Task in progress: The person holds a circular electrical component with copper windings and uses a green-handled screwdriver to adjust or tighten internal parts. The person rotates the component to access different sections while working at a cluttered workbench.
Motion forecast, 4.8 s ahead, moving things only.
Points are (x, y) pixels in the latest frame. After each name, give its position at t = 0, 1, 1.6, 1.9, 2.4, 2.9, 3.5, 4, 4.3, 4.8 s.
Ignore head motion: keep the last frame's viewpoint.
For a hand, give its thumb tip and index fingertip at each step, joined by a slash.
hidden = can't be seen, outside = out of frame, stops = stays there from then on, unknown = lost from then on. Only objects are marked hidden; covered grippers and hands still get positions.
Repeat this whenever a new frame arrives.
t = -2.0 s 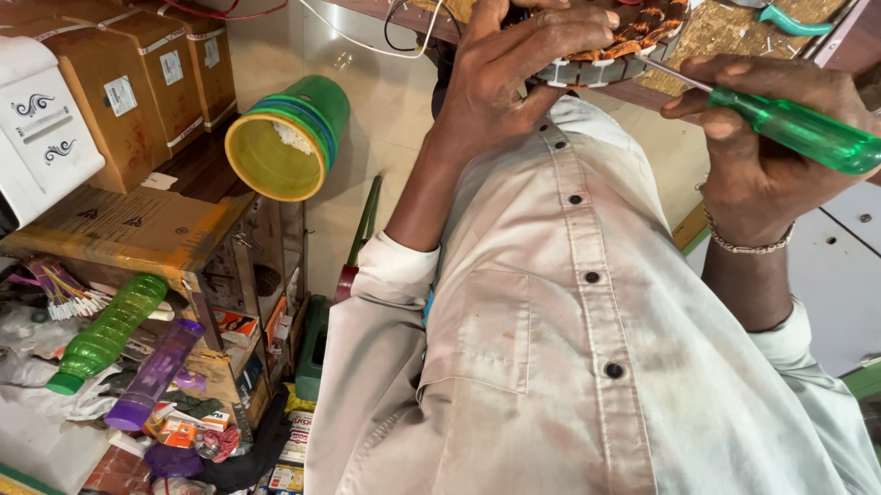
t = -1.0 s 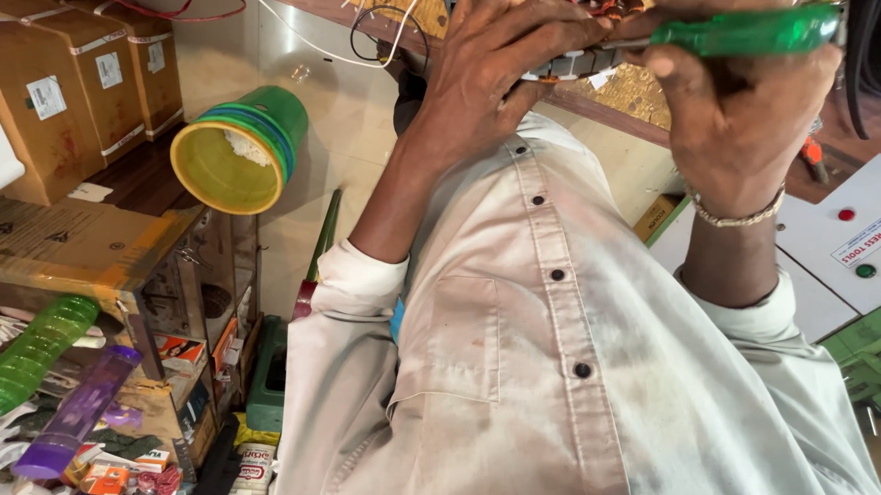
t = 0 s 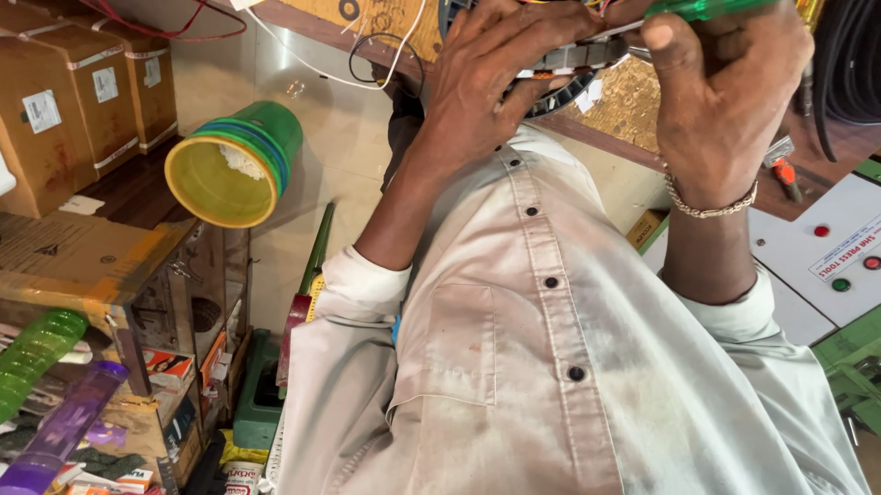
green-handled screwdriver: (677, 8) (695, 60) (675, 98) (667, 115) (770, 70) (730, 75) (699, 74) (686, 120) (672, 104) (708, 93)
circular stator with copper windings: (553, 28) (555, 24) (551, 17) (553, 24) (553, 10) (566, 12) (564, 17) (561, 20) (561, 20) (568, 25)
left hand: (546, 78)/(582, 20) (564, 74)/(585, 1) (562, 61)/(590, 0) (566, 61)/(584, 1) (555, 48)/outside (558, 43)/outside (572, 56)/outside (577, 52)/outside (570, 53)/outside (576, 55)/outside
right hand: (656, 31)/(664, 26) (647, 68)/(668, 22) (629, 91)/(646, 62) (624, 80)/(642, 60) (746, 77)/(745, 45) (701, 82)/(701, 48) (651, 71)/(667, 49) (636, 93)/(643, 71) (629, 96)/(636, 67) (652, 89)/(655, 51)

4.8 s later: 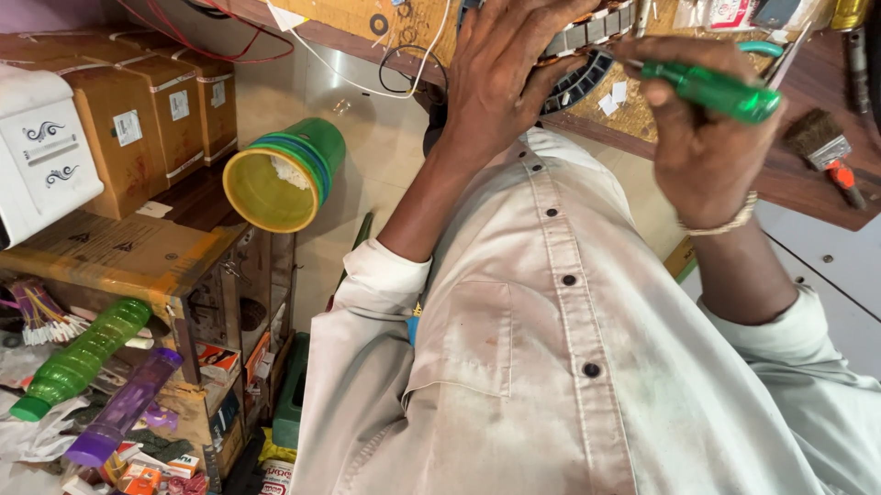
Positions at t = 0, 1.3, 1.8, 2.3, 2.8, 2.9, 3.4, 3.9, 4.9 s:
green-handled screwdriver: (692, 83) (709, 89) (687, 72) (656, 124) (664, 108) (650, 115) (654, 113) (670, 104) (675, 82)
circular stator with copper windings: (567, 30) (561, 55) (565, 40) (560, 35) (562, 36) (560, 36) (560, 36) (563, 49) (563, 47)
left hand: (577, 59)/outside (562, 83)/(561, 29) (579, 85)/(583, 10) (582, 58)/(586, 4) (578, 62)/(585, 9) (577, 63)/(584, 8) (584, 64)/(585, 14) (587, 83)/(582, 17) (586, 94)/(587, 34)
right hand: (638, 80)/(643, 47) (673, 103)/(681, 64) (637, 82)/(644, 51) (607, 93)/(626, 80) (609, 88)/(621, 63) (599, 94)/(616, 67) (606, 94)/(623, 78) (628, 100)/(634, 80) (634, 89)/(638, 64)

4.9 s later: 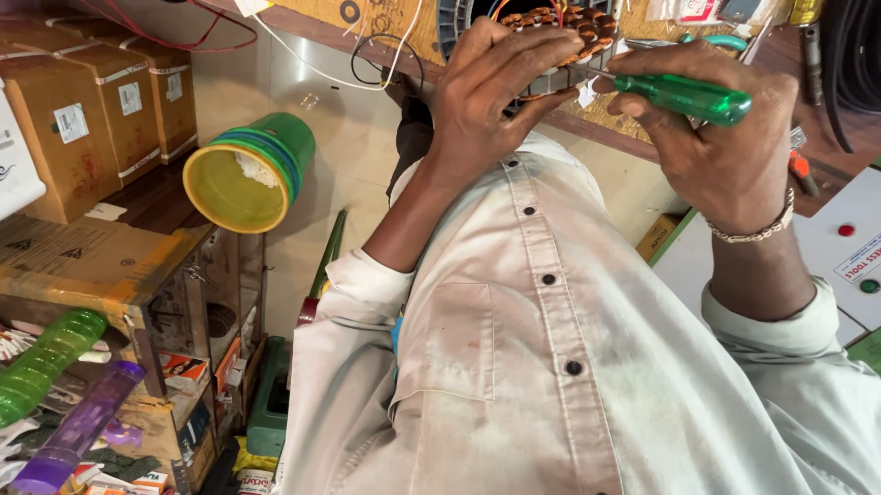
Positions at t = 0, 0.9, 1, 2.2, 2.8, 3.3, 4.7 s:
green-handled screwdriver: (663, 92) (669, 25) (681, 32) (710, 77) (696, 70) (630, 136) (677, 138)
left hand: (571, 98)/(573, 37) (577, 89)/(571, 35) (574, 88)/(567, 35) (558, 93)/(547, 41) (576, 85)/(571, 18) (570, 61)/(575, 3) (585, 87)/(586, 41)
right hand: (622, 98)/(627, 72) (660, 43)/(631, 32) (687, 46)/(650, 36) (670, 93)/(684, 57) (644, 84)/(666, 51) (607, 116)/(621, 96) (638, 123)/(653, 98)

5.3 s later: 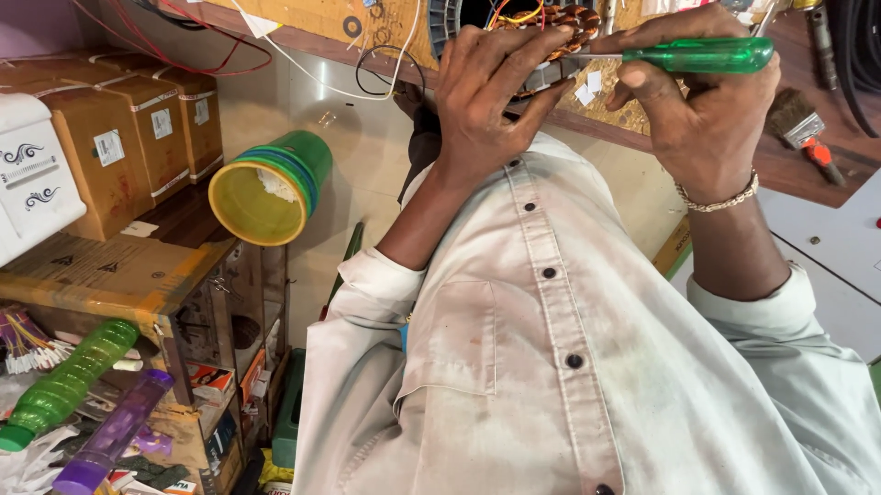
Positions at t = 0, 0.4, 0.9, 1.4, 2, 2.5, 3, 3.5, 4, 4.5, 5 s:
green-handled screwdriver: (674, 56) (659, 27) (647, 14) (699, 27) (664, 65) (639, 54) (645, 77) (657, 91) (685, 56) (655, 36) (648, 34)
circular stator with copper windings: (540, 51) (537, 54) (536, 51) (527, 37) (522, 42) (530, 37) (540, 44) (542, 47) (538, 50) (536, 55) (535, 57)
left hand: (569, 82)/(562, 29) (566, 90)/(558, 43) (566, 78)/(557, 31) (524, 72)/(504, 21) (526, 85)/(505, 28) (550, 78)/(534, 7) (560, 70)/(555, 17) (558, 75)/(553, 22) (555, 91)/(529, 13) (555, 102)/(546, 54) (553, 91)/(544, 45)
right hand: (623, 61)/(637, 47) (600, 63)/(615, 36) (626, 38)/(616, 28) (692, 43)/(675, 20) (617, 68)/(634, 38) (585, 64)/(602, 41) (598, 82)/(615, 63) (610, 93)/(622, 71) (643, 76)/(644, 49) (612, 74)/(620, 38) (607, 64)/(622, 30)

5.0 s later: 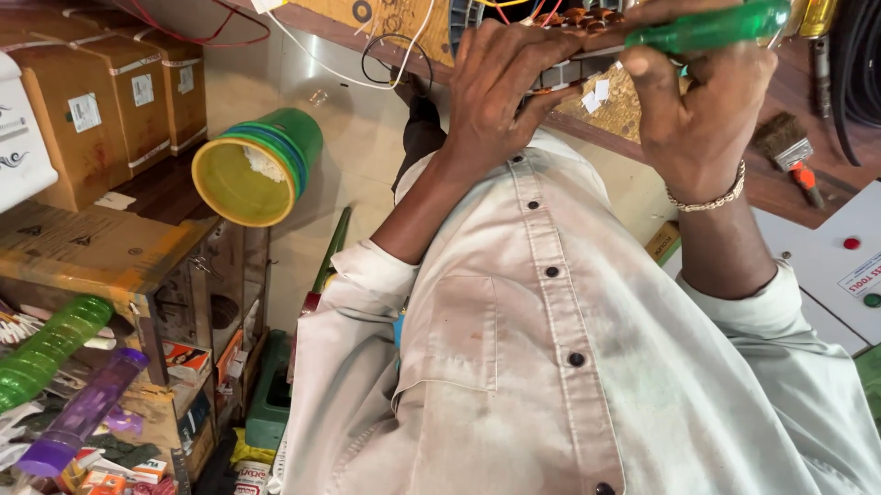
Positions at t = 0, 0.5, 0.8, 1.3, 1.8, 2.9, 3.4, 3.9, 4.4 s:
green-handled screwdriver: (680, 36) (723, 9) (723, 13) (705, 30) (707, 39) (698, 56) (679, 67) (698, 66) (749, 32)
circular stator with copper windings: (557, 52) (557, 52) (566, 44) (557, 38) (578, 17) (568, 28) (556, 27) (558, 30) (560, 37)
left hand: (573, 89)/(569, 40) (568, 87)/(561, 30) (565, 82)/(556, 20) (548, 78)/(533, 15) (567, 59)/outside (584, 53)/outside (574, 54)/outside (579, 53)/outside (562, 56)/(572, 4)
right hand: (637, 64)/(651, 30) (727, 15)/(705, 3) (733, 17)/(709, 4) (708, 34)/(685, 24) (686, 45)/(675, 26) (673, 60)/(663, 42) (650, 58)/(642, 40) (650, 65)/(656, 40) (744, 43)/(725, 18)

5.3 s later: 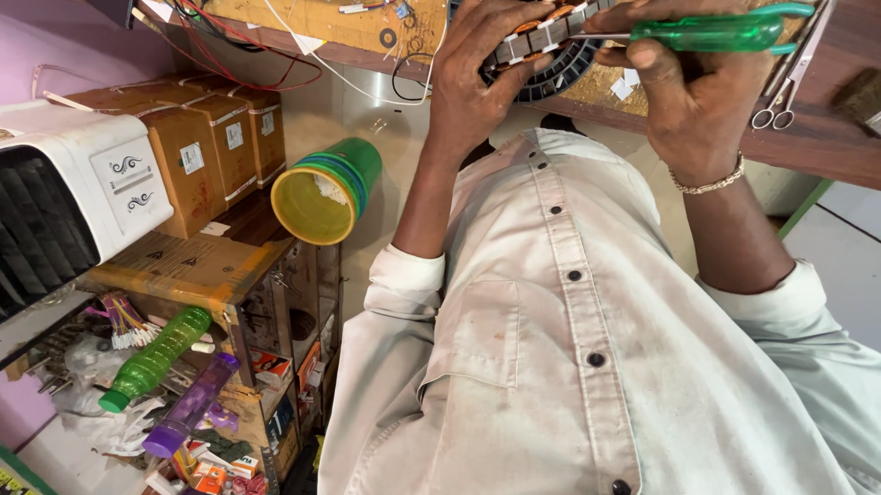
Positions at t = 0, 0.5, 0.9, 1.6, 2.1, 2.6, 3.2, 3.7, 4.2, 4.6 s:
green-handled screwdriver: (677, 34) (638, 89) (656, 67) (693, 48) (685, 58) (684, 52) (657, 30) (632, 46) (646, 15) (728, 4)
circular stator with copper windings: (548, 33) (542, 26) (540, 27) (546, 41) (541, 45) (541, 46) (544, 47) (540, 49) (541, 47) (553, 39)
left hand: (546, 56)/(542, 3) (551, 48)/outside (551, 50)/(567, 5) (568, 99)/(545, 6) (562, 90)/(566, 34) (566, 94)/(557, 20) (563, 90)/(561, 38) (561, 84)/(557, 35) (566, 82)/(569, 25) (557, 73)/(564, 19)
right hand: (636, 55)/(639, 15) (587, 70)/(599, 49) (607, 67)/(619, 45) (660, 62)/(667, 31) (650, 66)/(664, 36) (642, 63)/(658, 33) (594, 45)/(606, 22) (588, 67)/(599, 32) (661, 34)/(640, 18) (762, 2)/outside

